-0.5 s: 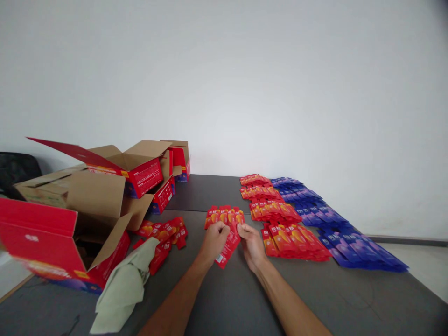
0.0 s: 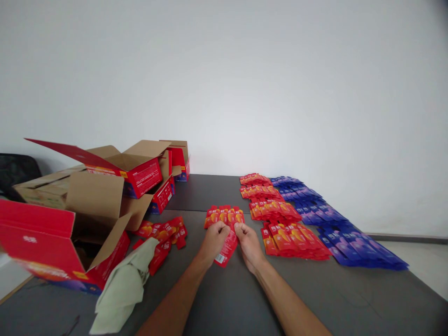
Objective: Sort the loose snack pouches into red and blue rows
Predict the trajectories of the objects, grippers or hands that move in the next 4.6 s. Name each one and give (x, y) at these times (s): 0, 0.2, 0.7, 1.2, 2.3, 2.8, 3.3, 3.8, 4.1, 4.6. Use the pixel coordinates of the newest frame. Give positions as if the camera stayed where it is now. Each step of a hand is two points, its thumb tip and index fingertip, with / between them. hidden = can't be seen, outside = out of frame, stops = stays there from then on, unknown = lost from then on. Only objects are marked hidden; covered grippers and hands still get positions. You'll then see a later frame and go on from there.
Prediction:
red snack pouch: (227, 247) (226, 245) (232, 240) (228, 241) (230, 249) (226, 234) (232, 218) stops
left hand: (229, 228)/(227, 234) (227, 224)/(224, 232) (233, 230)/(229, 225) (228, 224)/(228, 227) (234, 230)/(234, 235) (226, 224)/(226, 226) (230, 231)/(224, 216) (230, 225)/(233, 218) stops
right hand: (237, 225)/(235, 233) (237, 225)/(236, 236) (241, 222)/(239, 233) (240, 222)/(238, 224) (238, 224)/(236, 228) (229, 233)/(231, 235) (237, 227)/(239, 224) (241, 226)/(238, 225) (241, 228)/(238, 226) (237, 230)/(235, 220)

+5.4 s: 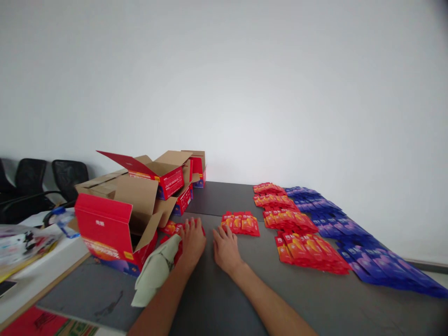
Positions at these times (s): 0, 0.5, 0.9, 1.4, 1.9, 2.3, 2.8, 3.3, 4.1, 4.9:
red snack pouch: (185, 231) (203, 229) (228, 225) (243, 241) (242, 244) (249, 236) (247, 225) (240, 223) (246, 226) (245, 221)
left hand: (200, 233)/(199, 219) (198, 230)/(201, 221) (224, 222)/(227, 217) (241, 224)/(242, 230) (242, 226)/(241, 234) (247, 234)/(243, 229) (248, 233)/(244, 229) (239, 224)/(239, 224) (243, 234)/(237, 226) (239, 231)/(242, 223)
right hand: (217, 242)/(213, 231) (214, 243)/(209, 232) (234, 235)/(233, 225) (249, 230)/(247, 236) (248, 232)/(249, 242) (258, 229)/(254, 235) (251, 231)/(247, 237) (246, 234)/(243, 228) (252, 230)/(251, 230) (250, 233)/(246, 226)

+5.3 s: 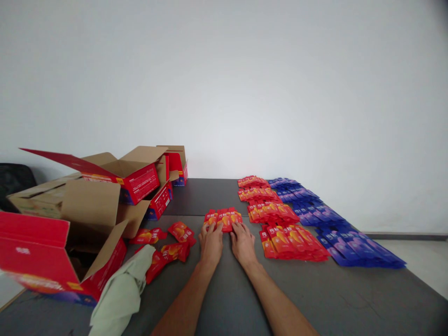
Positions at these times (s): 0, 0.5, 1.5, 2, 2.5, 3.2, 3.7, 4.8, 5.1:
red snack pouch: (175, 252) (175, 252) (175, 252) (173, 250) (196, 260) (214, 240) (231, 230) (225, 226) (223, 226)
left hand: (220, 232)/(222, 224) (218, 233)/(221, 222) (197, 243)/(196, 236) (195, 238)/(190, 232) (196, 243)/(194, 234) (213, 225)/(208, 218) (228, 243)/(227, 238) (224, 234)/(220, 234) (219, 228)/(217, 237)
right hand: (235, 234)/(232, 224) (237, 231)/(233, 226) (224, 239)/(216, 234) (222, 241)/(215, 239) (219, 245)/(213, 242) (215, 244)/(215, 233) (230, 231)/(229, 225) (226, 234)/(229, 241) (227, 233)/(230, 242)

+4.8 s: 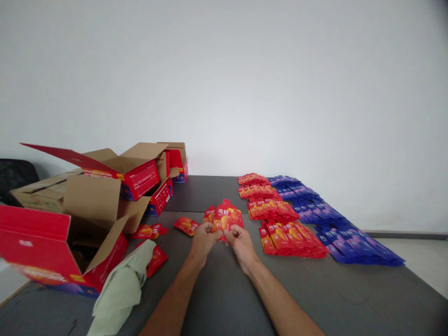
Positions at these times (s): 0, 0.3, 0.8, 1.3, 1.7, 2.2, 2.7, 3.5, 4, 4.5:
red snack pouch: (225, 221) (223, 222) (225, 230) (219, 229) (222, 225) (216, 218) stops
red snack pouch: (187, 227) (187, 227) (187, 227) (187, 227) (187, 227) (187, 227) (187, 227) (187, 227) (188, 226) (194, 236)
left hand: (224, 230)/(220, 230) (218, 224)/(217, 232) (222, 231)/(217, 237) (218, 222)/(216, 229) (224, 234)/(221, 232) (212, 225)/(207, 220) (210, 221)/(211, 215) (213, 227)/(218, 217) (198, 237)/(200, 225) (207, 238)/(205, 238)
right hand: (225, 230)/(228, 236) (226, 229)/(229, 237) (232, 225)/(232, 234) (224, 232)/(225, 238) (222, 231)/(225, 239) (227, 228)/(227, 225) (230, 232)/(227, 220) (228, 234)/(225, 222) (226, 234)/(224, 222) (227, 235)/(221, 228)

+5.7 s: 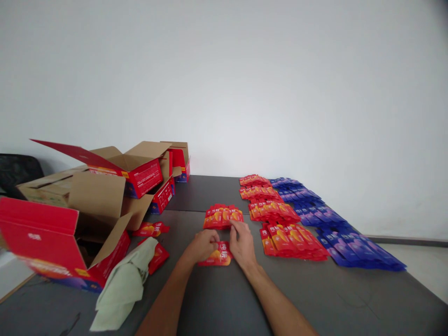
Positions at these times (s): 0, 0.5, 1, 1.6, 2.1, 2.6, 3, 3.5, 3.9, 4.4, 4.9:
red snack pouch: (216, 254) (220, 233) (219, 239) (221, 227) (217, 222) (228, 216) stops
left hand: (215, 245)/(219, 245) (215, 229)/(215, 229) (214, 223)/(213, 227) (220, 226)/(218, 228) (214, 222)/(212, 218) (226, 228)/(230, 220) (225, 227)/(228, 218) (227, 233)/(227, 219) (227, 234)/(227, 220) (202, 238)/(201, 224) (174, 234)/(165, 224)
right hand: (235, 229)/(228, 222) (232, 227)/(227, 230) (227, 231)/(225, 240) (231, 228)/(230, 237) (226, 231)/(227, 225) (236, 225)/(235, 219) (235, 226)/(232, 221) (237, 228)/(234, 220) (235, 230)/(233, 218) (216, 237)/(210, 227) (187, 238)/(180, 230)

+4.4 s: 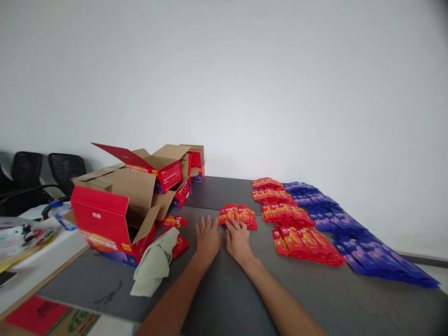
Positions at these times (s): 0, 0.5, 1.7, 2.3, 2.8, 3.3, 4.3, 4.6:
red snack pouch: (172, 222) (171, 222) (215, 242) (236, 233) (242, 231) (245, 228) (248, 223) (237, 217)
left hand: (218, 232)/(217, 219) (193, 227)/(185, 218) (221, 242)/(224, 238) (242, 223)/(239, 222) (240, 217)/(238, 222) (248, 228)/(244, 229) (249, 225)/(247, 220) (239, 217)/(244, 222)
right hand: (230, 232)/(225, 222) (205, 231)/(199, 224) (240, 247)/(235, 245) (252, 224)/(250, 222) (248, 226)/(247, 231) (253, 224)/(251, 230) (247, 227)/(244, 224) (243, 234)/(240, 220)

